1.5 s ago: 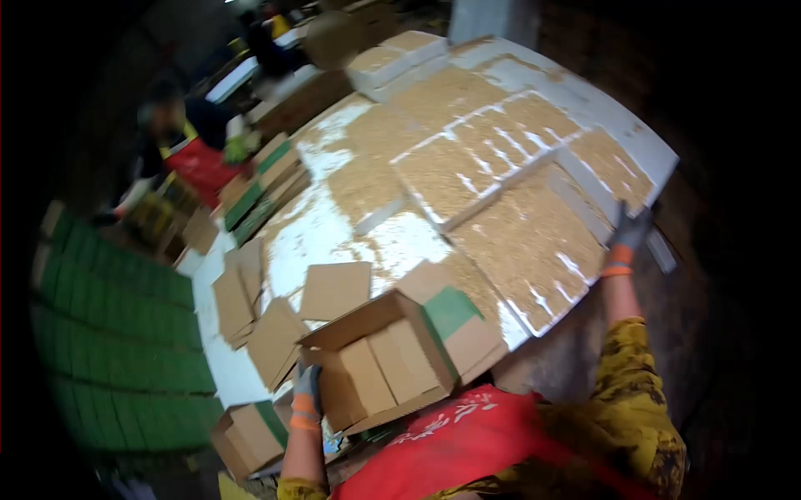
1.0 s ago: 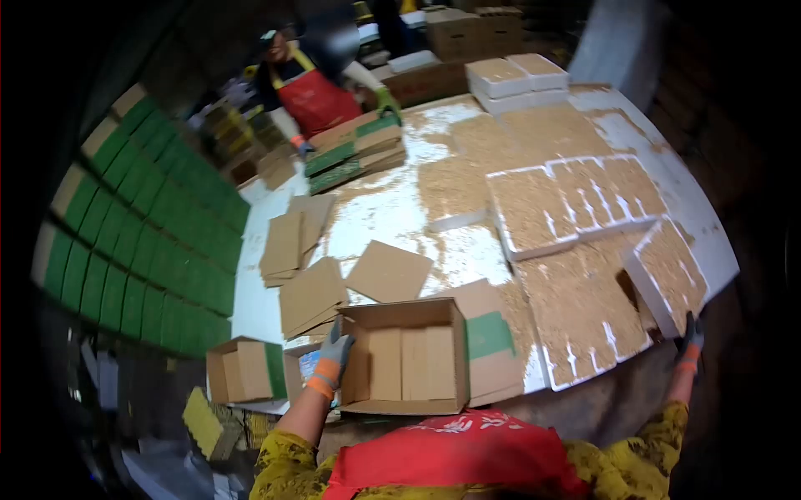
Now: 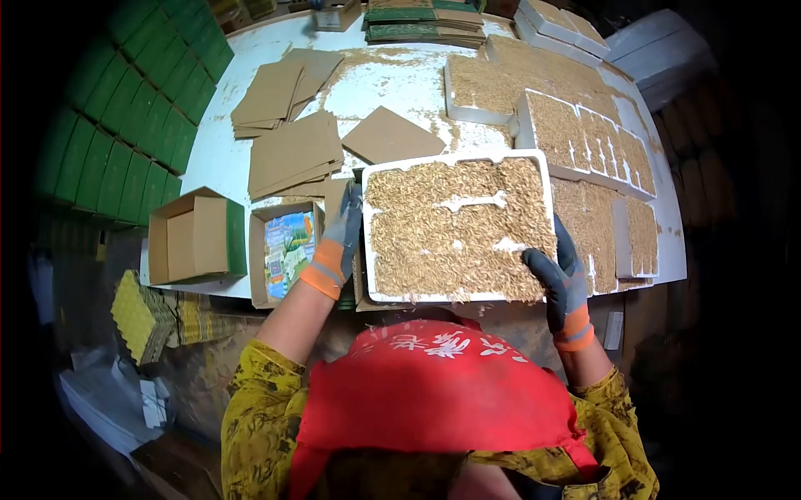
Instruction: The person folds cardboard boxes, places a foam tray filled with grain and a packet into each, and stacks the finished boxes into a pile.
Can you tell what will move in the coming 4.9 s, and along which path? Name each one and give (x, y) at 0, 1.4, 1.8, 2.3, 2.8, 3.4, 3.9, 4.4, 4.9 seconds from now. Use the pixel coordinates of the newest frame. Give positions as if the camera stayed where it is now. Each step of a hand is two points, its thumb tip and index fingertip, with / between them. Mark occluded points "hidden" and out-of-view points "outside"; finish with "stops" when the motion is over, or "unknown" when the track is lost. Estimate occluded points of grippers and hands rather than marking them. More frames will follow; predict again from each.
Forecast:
green and brown cardboard box: (359, 272) (431, 231) (431, 231) (431, 231) (430, 219) (437, 221) (240, 192) (200, 219) (185, 224)
white foam tray of grain: (458, 229) (432, 238) (432, 238) hidden hidden hidden hidden hidden hidden
brown cardboard sheet: (393, 136) (409, 143) (472, 112) (417, 228) (418, 228) (443, 220) (217, 205) (184, 232) (167, 233)
small colorful packet: hidden (273, 253) (263, 235) hidden hidden hidden hidden hidden hidden
left hand: (351, 186)/(358, 188) (278, 247)/(270, 255) (263, 244)/(261, 244) (337, 241)/(316, 216) (356, 228)/(354, 209) (395, 240)/(362, 223) (137, 295)/(139, 283) (192, 287)/(188, 286) (225, 290)/(210, 267)
right hand: (530, 254)/(542, 213) (442, 144)/(446, 135) (517, 118)/(513, 109) (472, 262)/(455, 254) (469, 244)/(443, 216) (477, 214)/(476, 195) (268, 191)/(269, 188) (198, 215)/(212, 192) (367, 208)/(385, 182)

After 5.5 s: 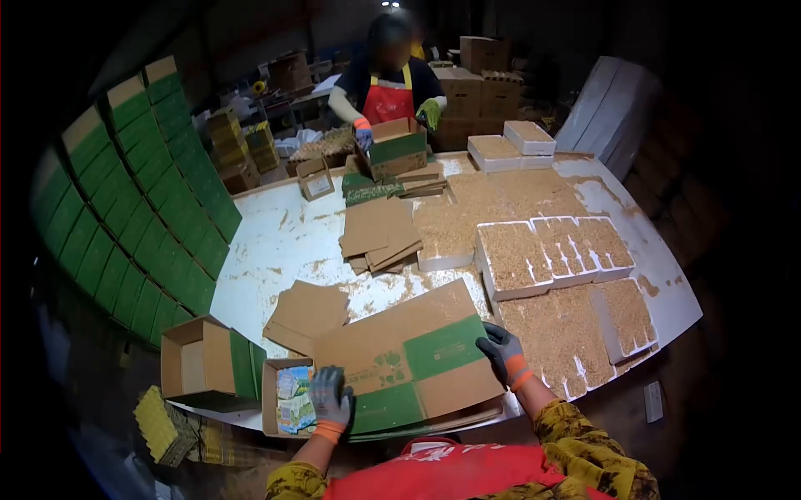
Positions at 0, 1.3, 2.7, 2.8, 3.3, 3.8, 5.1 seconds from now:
green and brown cardboard box: (407, 359) (365, 375) (379, 356) (390, 376) (412, 390) (411, 387) (425, 393)
white foam tray of grain: (566, 362) (566, 362) (566, 362) (566, 362) (548, 375) (556, 349) (402, 392)
left hand: (352, 393)/(338, 371) (368, 371)/(374, 378) (283, 349)/(311, 346) (298, 344)/(327, 345) (351, 362)/(350, 357) (354, 359)/(356, 353) (295, 393)/(282, 387)
right hand: (478, 344)/(484, 327) (397, 410)/(386, 382) (449, 387)/(451, 376) (441, 432)/(441, 420) (572, 390)/(578, 392) (594, 379)/(597, 362) (351, 318)/(359, 314)

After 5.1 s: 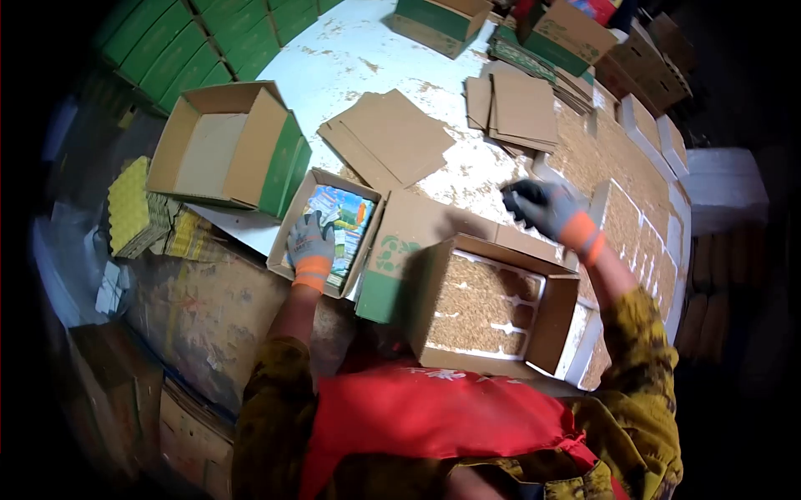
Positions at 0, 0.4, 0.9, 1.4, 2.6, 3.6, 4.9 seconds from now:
green and brown cardboard box: (494, 310) (494, 310) (494, 310) (494, 310) (503, 310) (445, 169) (190, 126)
brown cardboard sheet: (394, 135) (389, 137) (526, 148) (506, 325) (502, 321) (419, 169) (180, 126)
left hand: (333, 228)/(319, 213) (320, 221)/(313, 216) (327, 208)/(318, 210) (435, 287)/(443, 259) (468, 330)/(447, 287) (144, 225)/(155, 201) (289, 376)/(320, 333)
right hand: (505, 203)/(505, 198) (427, 148)/(448, 121) (576, 192)/(574, 179) (530, 366)/(520, 351) (526, 328)/(536, 298) (501, 222)/(474, 207) (475, 329)/(439, 315)

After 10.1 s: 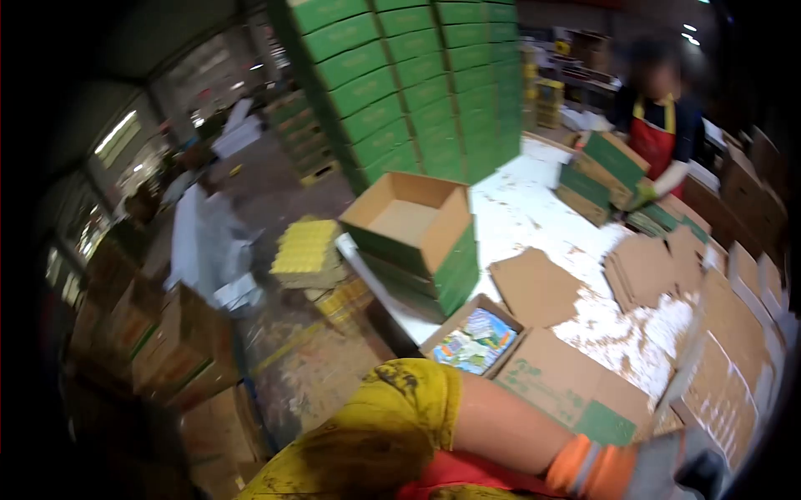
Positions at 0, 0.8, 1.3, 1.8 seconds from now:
right hand: (484, 389)/(471, 386) (584, 441)/(577, 435) (594, 420)/(594, 411) (622, 444)/(637, 440)

